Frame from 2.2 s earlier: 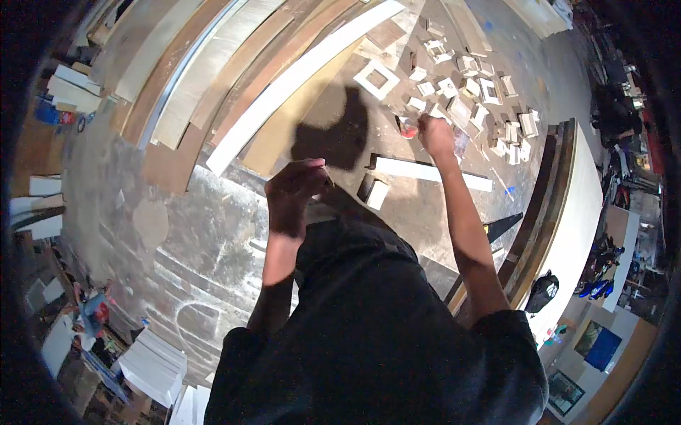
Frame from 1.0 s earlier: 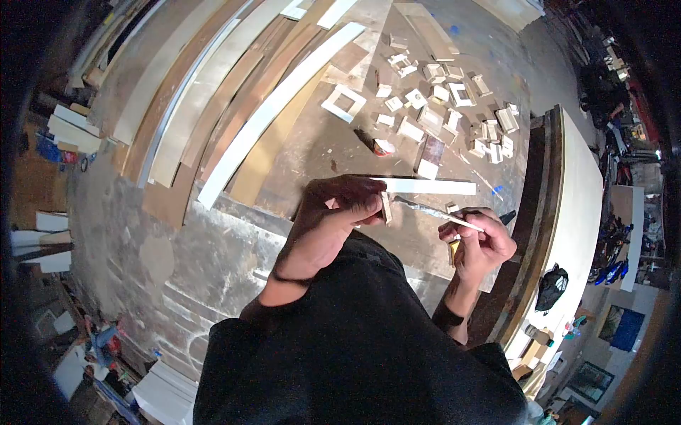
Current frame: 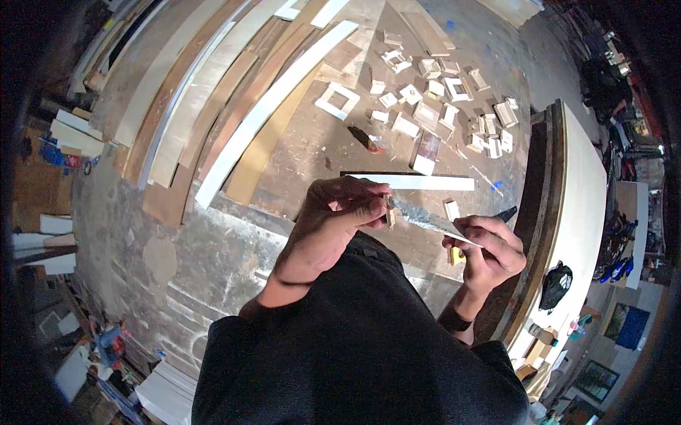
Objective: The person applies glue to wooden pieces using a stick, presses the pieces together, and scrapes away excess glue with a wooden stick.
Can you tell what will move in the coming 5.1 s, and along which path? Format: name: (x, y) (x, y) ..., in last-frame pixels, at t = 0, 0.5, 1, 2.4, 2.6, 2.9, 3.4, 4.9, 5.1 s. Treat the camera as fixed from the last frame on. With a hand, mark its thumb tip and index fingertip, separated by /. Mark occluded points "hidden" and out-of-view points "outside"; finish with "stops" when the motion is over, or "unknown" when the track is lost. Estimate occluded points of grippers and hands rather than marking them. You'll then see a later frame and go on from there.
small wooden piece: (389, 211) (388, 213) (384, 209) (378, 205) (378, 206) (382, 209) (383, 205) (376, 188) (374, 187)
flat wooden glue stick: (434, 223) (434, 225) (429, 233) (436, 208) (433, 220) (423, 217) (422, 218) (407, 199) (406, 199)
left hand: (375, 208)/(380, 188) (373, 209)/(380, 188) (372, 204)/(381, 186) (371, 205)/(379, 189) (369, 204)/(377, 188) (373, 208)/(383, 191) (377, 206)/(385, 190) (363, 183)/(363, 164) (361, 183)/(363, 162)
right hand: (459, 234)/(465, 231) (455, 239)/(466, 230) (457, 242)/(467, 234) (461, 220)/(462, 203) (468, 223)/(462, 221) (466, 211)/(452, 214) (459, 204)/(450, 214) (415, 237)/(439, 220) (411, 238)/(433, 222)

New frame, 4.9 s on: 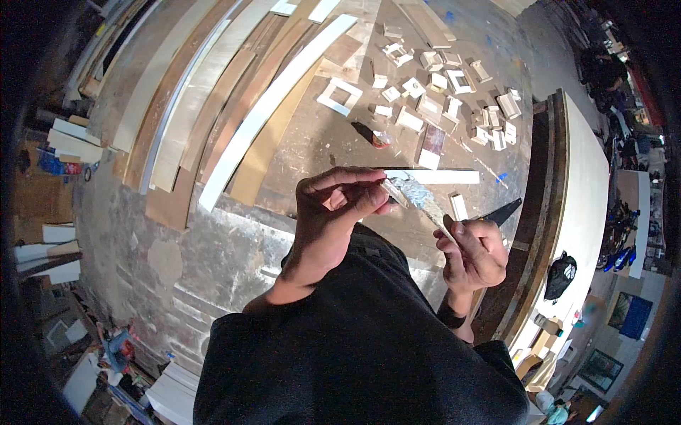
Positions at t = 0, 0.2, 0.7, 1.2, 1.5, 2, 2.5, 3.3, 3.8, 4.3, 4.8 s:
small wooden piece: (393, 195) (391, 195) (384, 193) (377, 194) (382, 198) (379, 188) (381, 179) (395, 211) (395, 229) (399, 247) (398, 245)
flat wooden glue stick: (422, 204) (421, 205) (419, 212) (424, 216) (421, 206) (425, 206) (429, 205) (432, 224) (434, 236) (436, 240) (443, 236)
left hand: (379, 191)/(379, 171) (377, 192)/(378, 170) (370, 192)/(372, 170) (364, 191)/(366, 171) (365, 192)/(369, 173) (364, 184)/(368, 165) (368, 174)/(371, 155) (383, 209)/(393, 195) (385, 227)/(391, 216) (385, 246)/(391, 237) (387, 246)/(392, 235)
right hand: (431, 242)/(454, 225) (426, 243)/(448, 227) (425, 247)/(446, 229) (437, 239)/(450, 224) (435, 229)/(447, 213) (440, 229)/(452, 209) (445, 225)/(456, 205) (464, 200)/(460, 214) (466, 211)/(460, 225) (467, 215)/(464, 235) (477, 211)/(471, 233)

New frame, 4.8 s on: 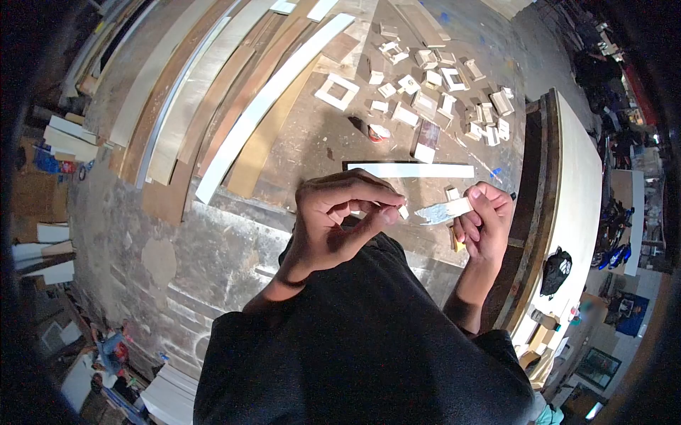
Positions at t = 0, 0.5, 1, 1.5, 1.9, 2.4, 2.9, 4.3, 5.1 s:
small wooden piece: (403, 211) (397, 201) (397, 210) (395, 215) (396, 216) (402, 215) (404, 203) (325, 184) (331, 201)
flat wooden glue stick: (445, 210) (439, 213) (438, 207) (433, 212) (436, 210) (439, 203) (432, 212) (363, 163) (376, 204)
left hand: (393, 214)/(398, 201) (385, 199)/(391, 185) (386, 204)/(394, 190) (385, 211)/(391, 195) (386, 210)/(392, 198) (395, 209)/(396, 198) (395, 199)/(396, 189) (316, 183)/(316, 177) (335, 200)/(332, 192)
right hand: (476, 185)/(471, 208) (470, 187)/(465, 207) (472, 185)/(464, 201) (468, 190)/(461, 206) (469, 188)/(462, 206) (474, 182)/(469, 199) (465, 186)/(461, 202) (376, 164)/(382, 149) (373, 206)/(374, 202)

